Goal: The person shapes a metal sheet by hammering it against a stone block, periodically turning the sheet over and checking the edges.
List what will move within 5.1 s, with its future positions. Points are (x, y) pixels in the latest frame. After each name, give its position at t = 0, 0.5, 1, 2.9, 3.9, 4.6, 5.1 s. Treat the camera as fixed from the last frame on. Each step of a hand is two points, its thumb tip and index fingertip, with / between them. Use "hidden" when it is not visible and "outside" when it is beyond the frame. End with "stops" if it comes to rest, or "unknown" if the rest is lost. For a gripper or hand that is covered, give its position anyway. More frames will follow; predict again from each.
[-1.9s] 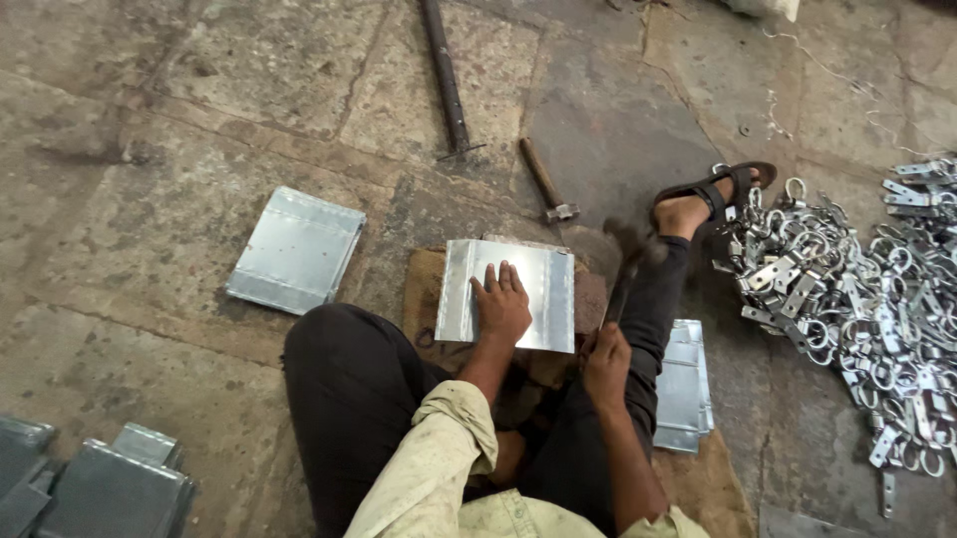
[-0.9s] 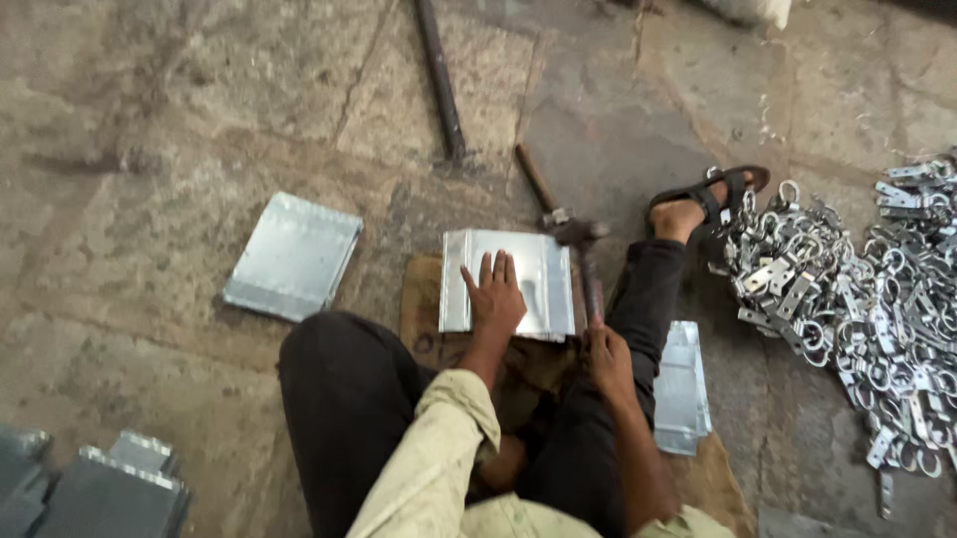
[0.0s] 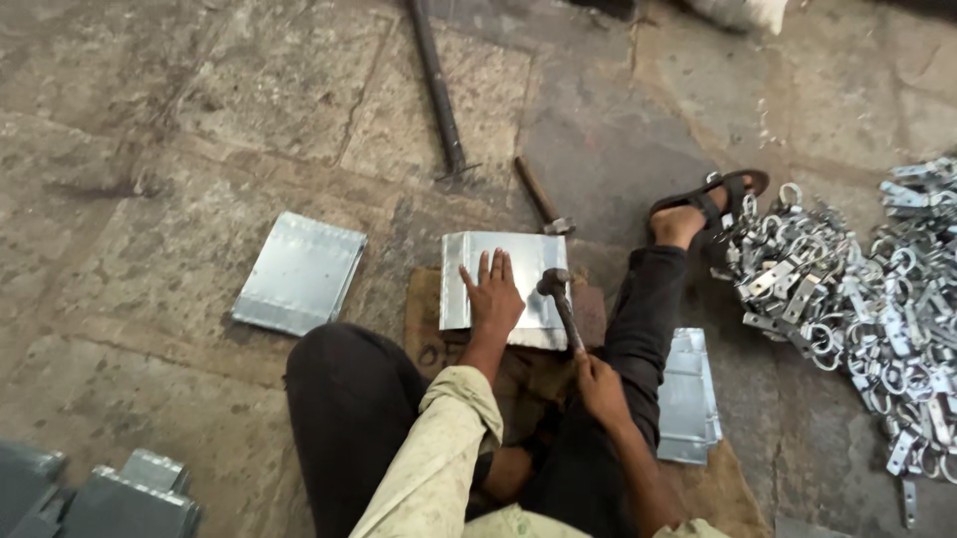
shiny metal sheet with creased edges: (504, 281) (503, 267) (505, 269) (544, 332) (502, 295) stops
hammer with long dark handle: (567, 318) (594, 307) (591, 334) (606, 347) (588, 360) (590, 353) (596, 347)
left hand: (510, 286)/(503, 251) (506, 273)/(501, 241) (506, 270)/(502, 238) outside (464, 282)/(457, 280) (476, 306)/(452, 289) (470, 288)/(438, 279)
right hand: (582, 351)/(581, 368) (603, 358)/(593, 379) (593, 376)/(588, 378) (607, 368)/(595, 397) (581, 384)/(579, 378) (583, 380)/(581, 388) (590, 379)/(582, 389)

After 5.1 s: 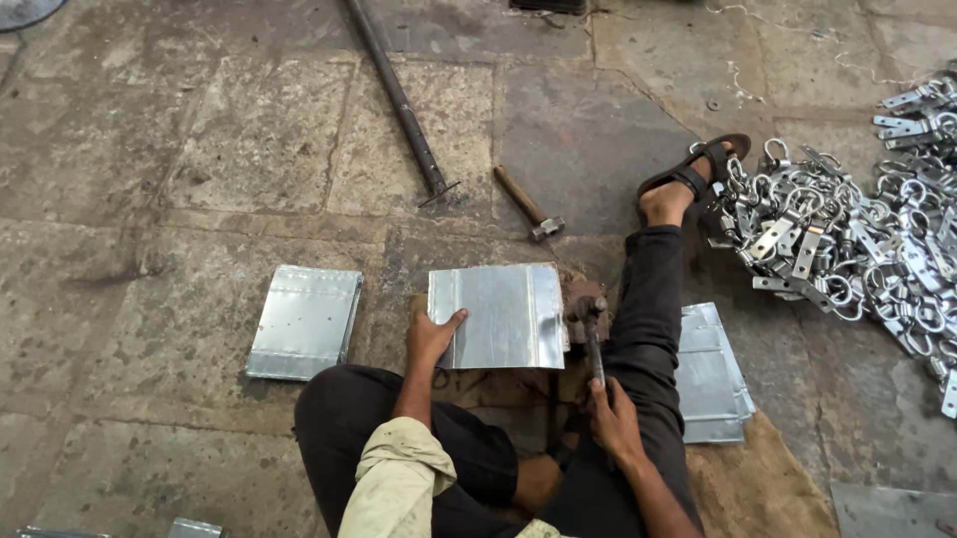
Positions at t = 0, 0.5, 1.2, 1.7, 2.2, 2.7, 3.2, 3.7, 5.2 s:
hammer with long dark handle: (594, 348) (573, 361) (812, 385) (662, 224) (580, 265) (549, 314) (645, 303) (790, 321) (570, 315)
right hand: (594, 382)/(588, 393) (578, 394)/(576, 412) (768, 394)/(702, 345) (669, 301)/(638, 320) (606, 317)/(602, 344) (583, 344)/(579, 357) (610, 357)/(600, 349) (688, 361)/(652, 352) (595, 361)/(593, 384)

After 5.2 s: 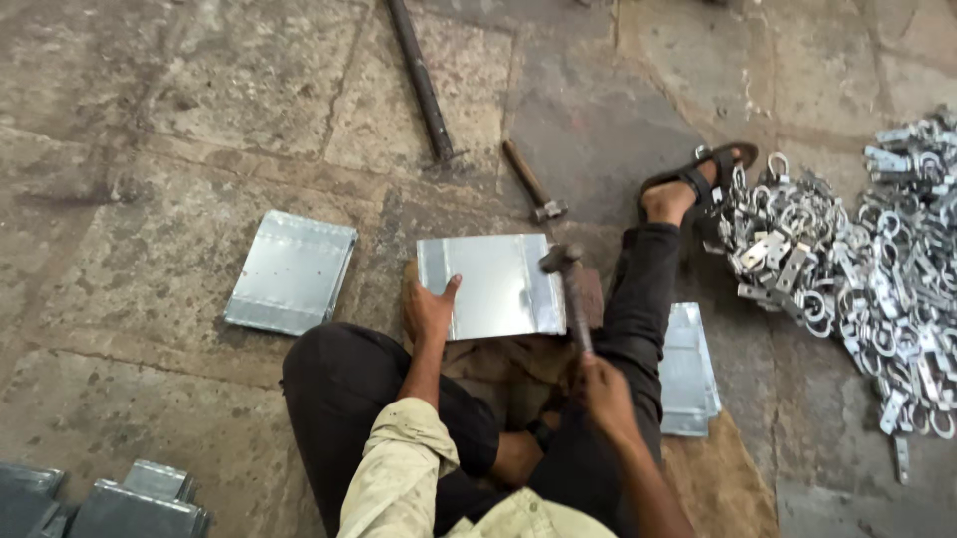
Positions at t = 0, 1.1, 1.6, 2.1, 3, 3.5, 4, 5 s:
shiny metal sheet with creased edges: (489, 287) (485, 280) (483, 278) (483, 279) (481, 287) (482, 283) (477, 283) (494, 309)
hammer with long dark handle: (574, 302) (583, 330) (699, 367) (771, 347) (575, 336) (578, 339) (563, 343) (567, 286)
left hand: (461, 276)/(427, 274) (459, 274)/(416, 271) (456, 272)/(417, 270) (455, 272)/(416, 269) (453, 273)/(413, 273) (453, 272)/(415, 273) (450, 277)/(408, 272) (462, 297)/(430, 304)
right hand: (594, 349)/(587, 370) (596, 371)/(584, 382) (634, 395)/(614, 389) (677, 386)/(647, 383) (600, 386)/(597, 404) (602, 395)/(597, 408) (584, 403)/(577, 423) (583, 329)/(583, 346)

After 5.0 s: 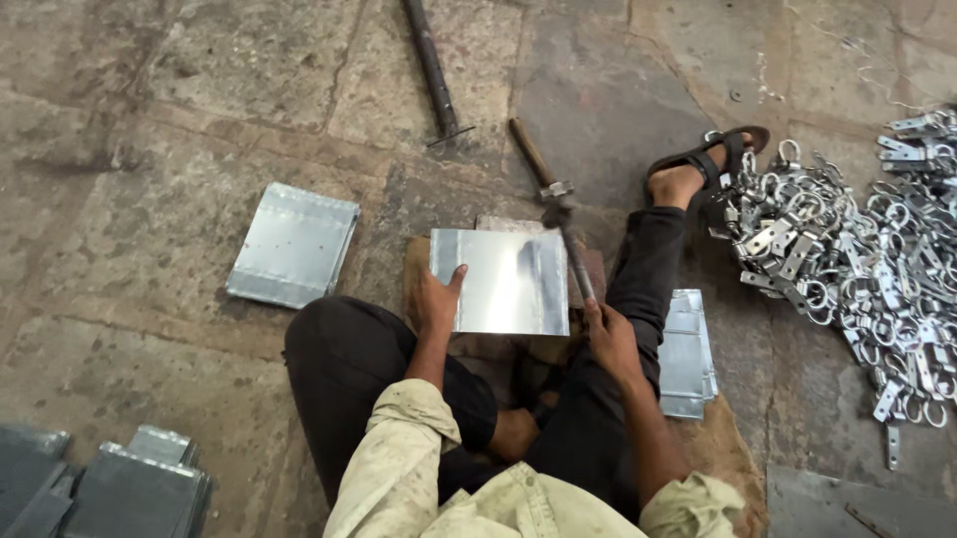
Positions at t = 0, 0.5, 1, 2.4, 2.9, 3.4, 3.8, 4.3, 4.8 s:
shiny metal sheet with creased edges: (499, 281) (453, 237) (257, 196) (327, 221) stops
shiny metal sheet with creased edges: (680, 353) (680, 353) (680, 353) (680, 353) (680, 353) (713, 328) (685, 251) (508, 288) (511, 270)
hammer with long dark handle: (576, 262) (591, 300) (575, 285) (588, 259) (595, 267) (595, 267) (595, 267) (595, 267) (590, 287)
left hand: (467, 267)/(435, 273) (413, 244)/(396, 252) (207, 246)/(206, 268) (302, 216)/(291, 219) (532, 304)/(527, 284) (519, 289)/(511, 269) (455, 246)/(480, 259) (441, 246)/(443, 222) (452, 253)/(436, 220)
right hand: (589, 304)/(588, 321) (603, 331)/(594, 356) (592, 325)/(581, 352) (598, 320)/(592, 329) (673, 366)/(671, 379) (709, 342)/(739, 354) (668, 314)/(672, 314) (576, 329)/(574, 323) (584, 328)/(614, 304)

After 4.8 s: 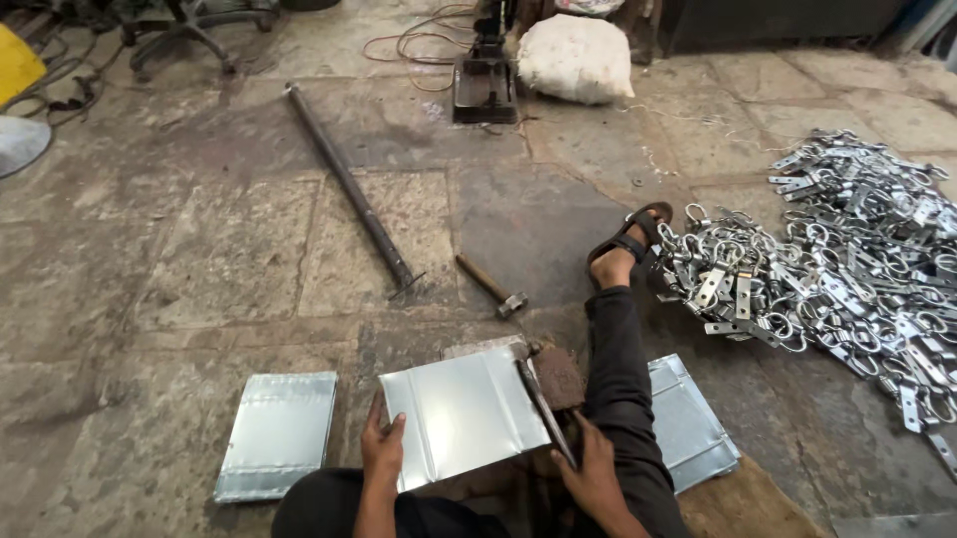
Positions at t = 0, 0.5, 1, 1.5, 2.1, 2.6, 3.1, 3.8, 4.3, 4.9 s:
shiny metal sheet with creased edges: (464, 414) (445, 402) (427, 391) (430, 390) (424, 388) (429, 383) (427, 383) (432, 391) stops
hammer with long dark handle: (544, 407) (533, 413) (537, 432) (535, 416) (534, 416) (561, 440) (754, 471) (637, 444) (741, 423) (677, 341)
left hand: (406, 415)/(384, 387) (382, 407)/(367, 395) (374, 387)/(355, 380) (370, 389)/(363, 379) (366, 391)/(356, 376) (370, 387)/(359, 372) (370, 390)/(360, 376) (378, 386)/(364, 385) (376, 385)/(366, 383) (379, 387)/(372, 391)
right hand: (557, 451)/(575, 415) (544, 451)/(543, 465) (547, 491)/(552, 474) (550, 458)/(553, 480) (562, 470)/(560, 479) (570, 486)/(571, 490) (663, 457)/(627, 433) (632, 459)/(603, 427) (715, 436)/(653, 408) (670, 408)/(632, 409)

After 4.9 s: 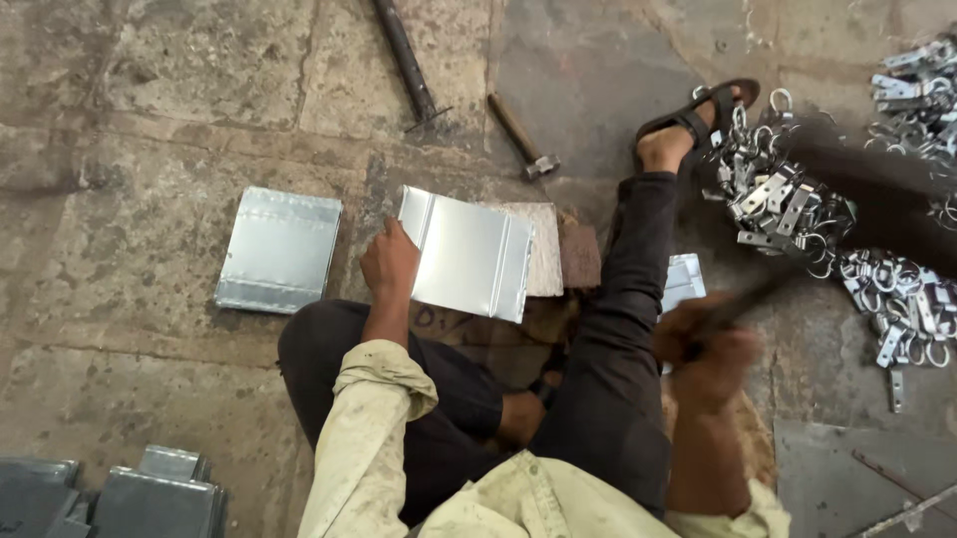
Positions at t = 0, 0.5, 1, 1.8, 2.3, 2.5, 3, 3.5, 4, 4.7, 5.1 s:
hammer with long dark handle: (792, 269) (592, 255) (568, 273) (622, 234) (587, 245) (632, 228) (574, 262) (555, 280) (681, 279) (595, 296) (774, 291)
right hand: (742, 334)/(690, 321) (608, 309)/(597, 331) (609, 307)/(589, 319) (632, 291)/(609, 314) (583, 282)/(585, 270) (629, 265)/(620, 281) (583, 294)/(593, 264) (584, 316)/(590, 284) (632, 326)/(658, 293) (585, 330)/(591, 312) (687, 347)/(693, 319)

